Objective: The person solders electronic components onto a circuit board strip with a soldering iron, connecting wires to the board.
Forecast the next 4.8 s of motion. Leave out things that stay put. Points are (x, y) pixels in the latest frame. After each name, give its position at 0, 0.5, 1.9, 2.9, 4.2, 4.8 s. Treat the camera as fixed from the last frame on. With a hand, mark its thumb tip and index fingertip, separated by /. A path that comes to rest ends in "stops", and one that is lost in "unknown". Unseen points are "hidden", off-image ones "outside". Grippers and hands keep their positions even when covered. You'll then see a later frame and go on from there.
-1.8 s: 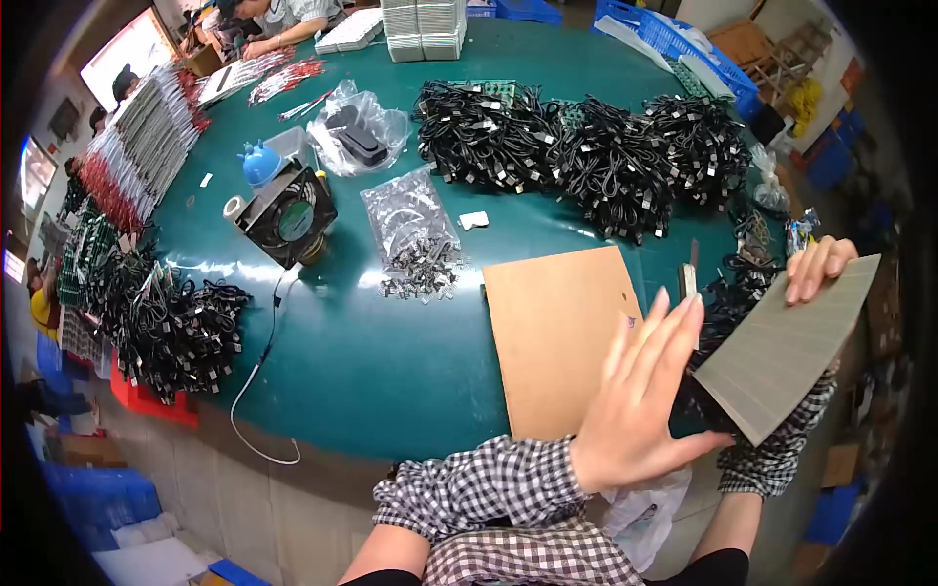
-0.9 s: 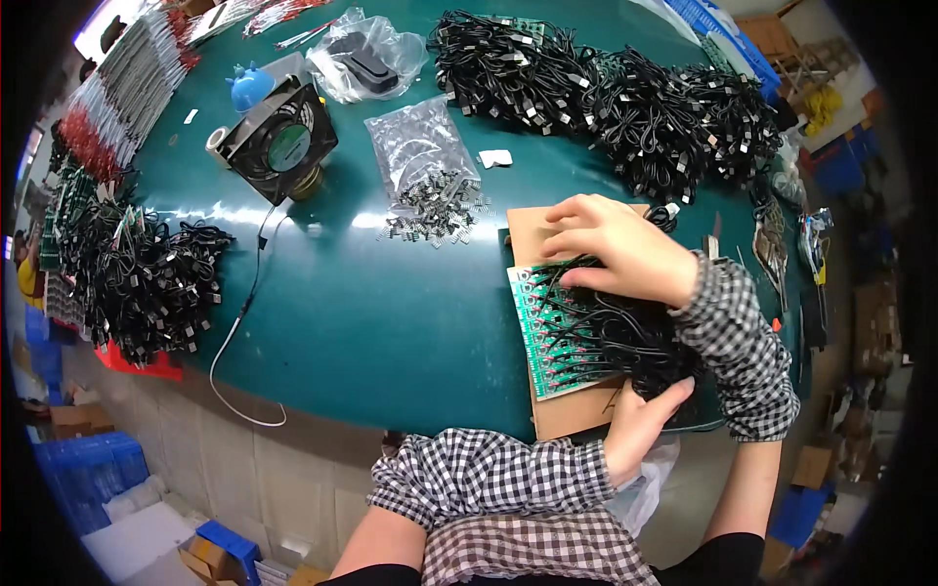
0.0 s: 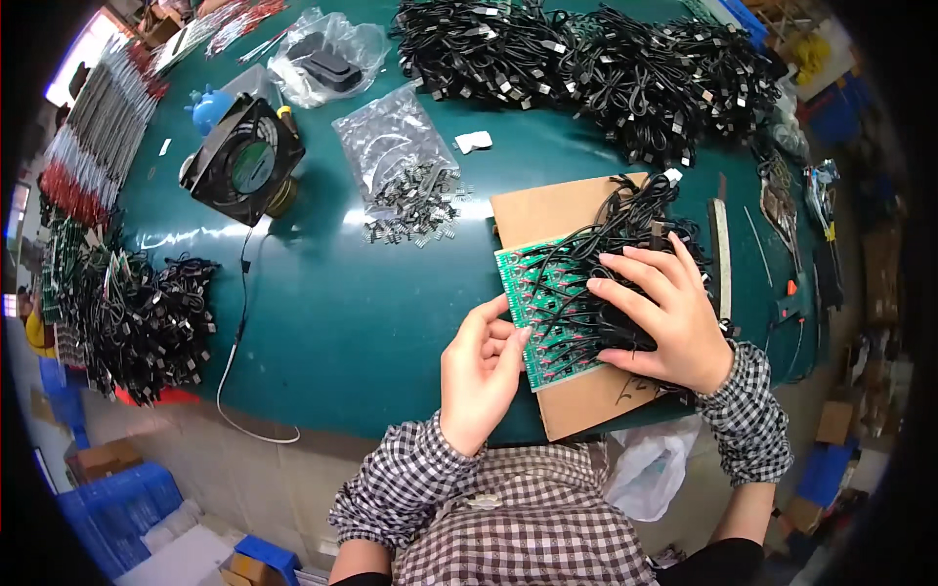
green soldering gun with orange trigger: (788, 303) (788, 306) hidden (818, 315) (735, 294) (735, 291)
left hand: (528, 335)/(510, 303) (514, 337)/(502, 325) unknown
right hand: (614, 356)/(603, 285) (794, 294)/(795, 319) unknown

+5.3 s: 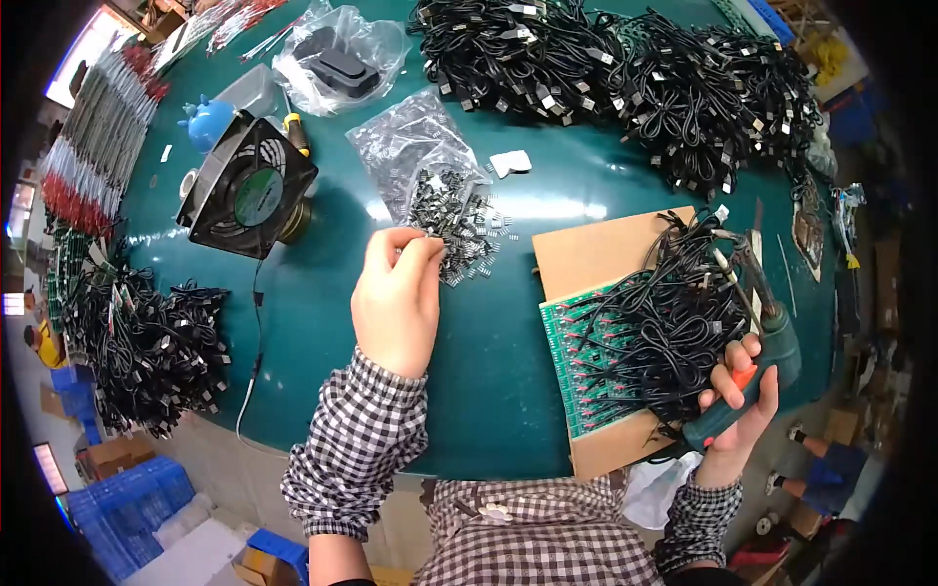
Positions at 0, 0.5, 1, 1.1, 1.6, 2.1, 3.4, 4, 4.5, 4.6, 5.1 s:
green soldering gun with orange trigger: (772, 349) (770, 350) (794, 392) (795, 399) (669, 374) (678, 386) (729, 395) (730, 398) (748, 368) (767, 376) (734, 402)
small black pin connector: hidden hidden (540, 334) (535, 333) (577, 419) (582, 419) (547, 339) (539, 323) (569, 344) (545, 334) (540, 313)
left hand: (434, 253)/(432, 244) (471, 289)/(472, 281) (533, 336)/(531, 317) (528, 338)/(529, 318) (554, 424)/(527, 385) (562, 427)/(561, 393) (543, 354)/(542, 350) (533, 333)/(533, 331) (556, 350)/(556, 344) (536, 343)/(536, 339) (535, 322)/(533, 323)
right hand: (771, 366)/(752, 348) (767, 370)/(747, 350) (777, 414)/(762, 380) (776, 427)/(762, 390) (591, 418)/(612, 376) (591, 425)/(615, 388) (709, 423)/(698, 388) (732, 426)/(696, 404) (756, 403)/(714, 368) (765, 412)/(724, 375) (724, 445)/(694, 404)

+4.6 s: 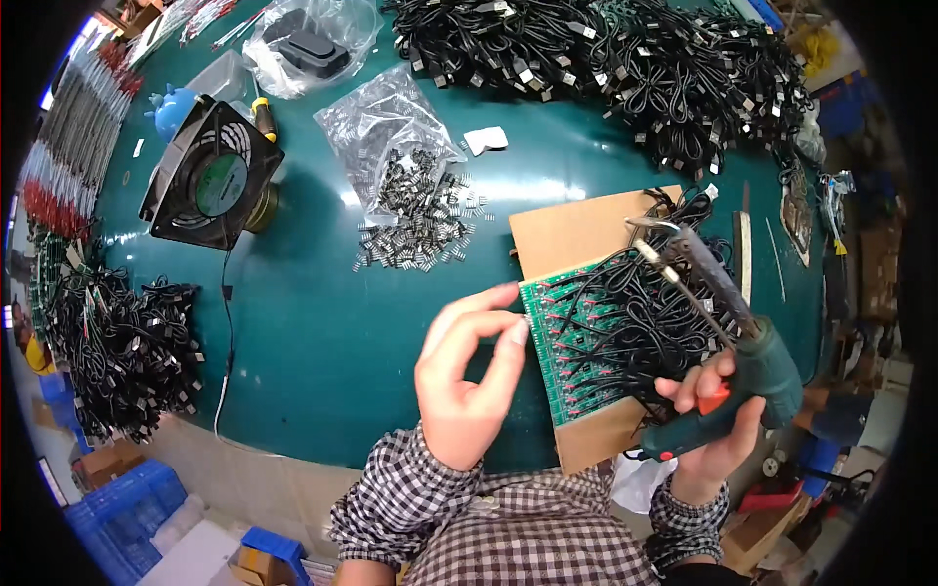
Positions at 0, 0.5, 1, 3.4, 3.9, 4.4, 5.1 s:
green soldering gun with orange trigger: (762, 363) (728, 389) (705, 406) (666, 407) (663, 406) (663, 408) (671, 405)
small black pin connector: (528, 319) (522, 297) (524, 298) hidden (524, 297) stops
left hand: (518, 330)/(518, 325) (517, 307)/(515, 308) (519, 302)/(520, 312) unknown
right hand: (761, 401)/(717, 361) (719, 434)/(686, 391) (684, 445)/(671, 397) (631, 450)/(631, 413) (629, 448)/(624, 425) (630, 450)/(623, 434) (640, 446)/(637, 404)

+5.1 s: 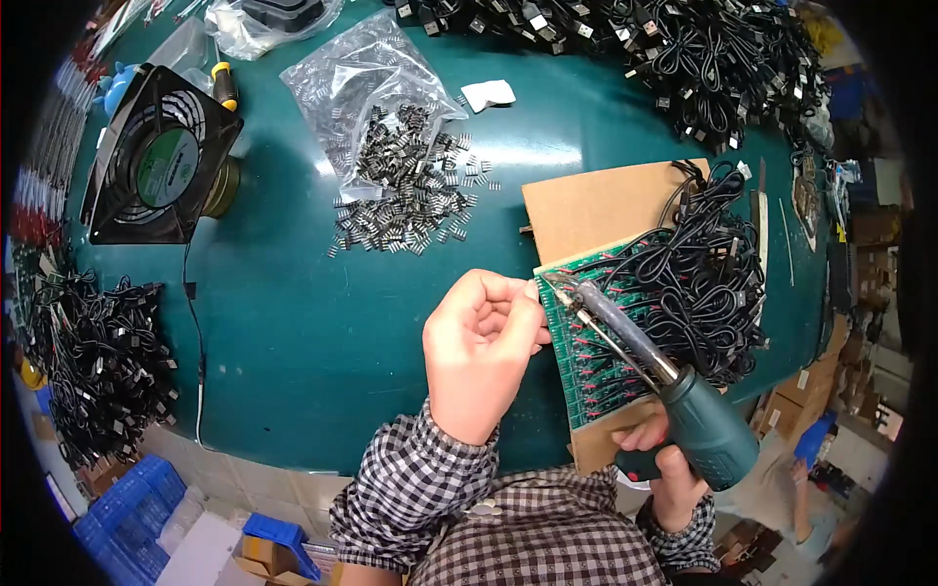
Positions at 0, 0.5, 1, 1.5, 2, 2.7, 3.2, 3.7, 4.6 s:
green soldering gun with orange trigger: (696, 406) (691, 408) (692, 414) (701, 412) (693, 407) (704, 410) (737, 408) (695, 402) (736, 403)
left hand: (533, 285)/(532, 299) (533, 284)/(532, 298) (531, 285)/(530, 299) (533, 285)/(531, 297) (531, 284)/(531, 298) (530, 286)/(530, 300) (490, 283)/(489, 271) (407, 227)/(398, 225) (387, 239)/(381, 237)
right hand: (665, 453)/(657, 401) (655, 457)/(643, 438) (657, 462)/(647, 429) (675, 456)/(658, 411) (666, 456)/(643, 438) (680, 454)/(661, 411) (724, 457)/(690, 413) (674, 448)/(670, 412) (718, 449)/(685, 391)

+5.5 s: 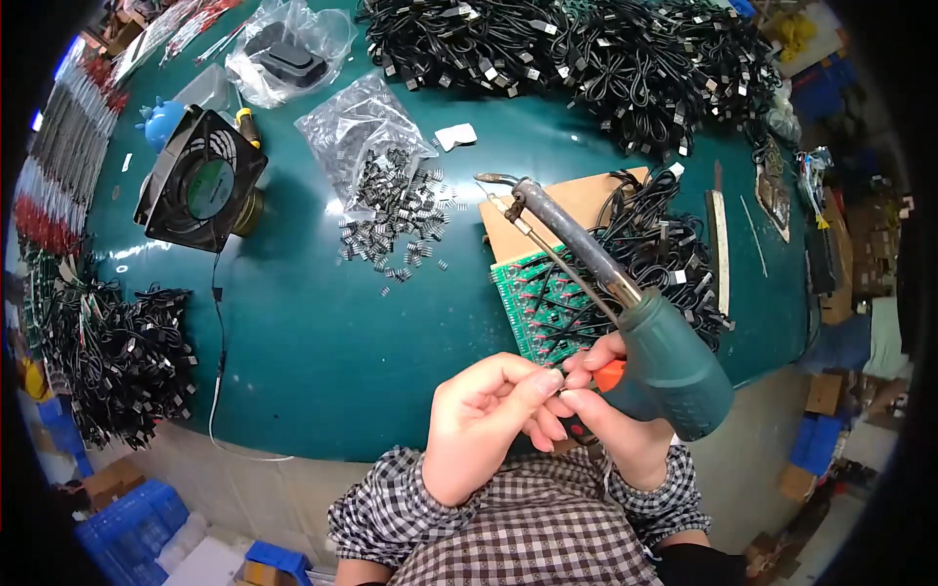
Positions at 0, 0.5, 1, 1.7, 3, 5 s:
green soldering gun with orange trigger: (660, 341) (658, 362) (666, 347) (681, 397) (653, 395) (648, 391)
small black pin connector: (563, 379) (559, 387) (524, 358) (501, 294) stops
left hand: (546, 380)/(556, 381) (540, 399)/(551, 393) (514, 360)/(518, 357) (500, 300)/(501, 306) stops
right hand: (567, 401)/(592, 356) (570, 398)/(581, 366) (599, 386)/(608, 346) (648, 424)/(636, 389) (623, 431)/(610, 420) (617, 430)/(606, 421)

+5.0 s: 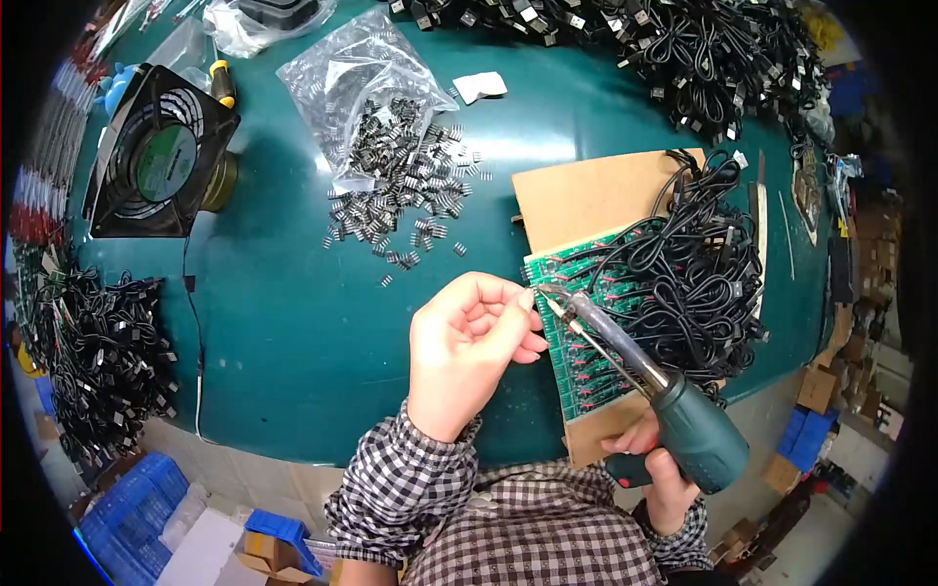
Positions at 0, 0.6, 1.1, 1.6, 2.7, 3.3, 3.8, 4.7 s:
green soldering gun with orange trigger: (686, 415) (686, 421) (704, 425) (723, 383) (702, 359) (718, 379) (711, 398) (740, 410)
small black pin connector: hidden hidden hidden hidden hidden (612, 422) (604, 416) (539, 312)
right hand: (650, 457)/(635, 440) (653, 462)/(638, 427) (674, 464)/(649, 448) (710, 424)/(685, 375) (604, 420)/(628, 361) (615, 427)/(646, 384) (614, 418)/(641, 391) (702, 444)/(700, 400)

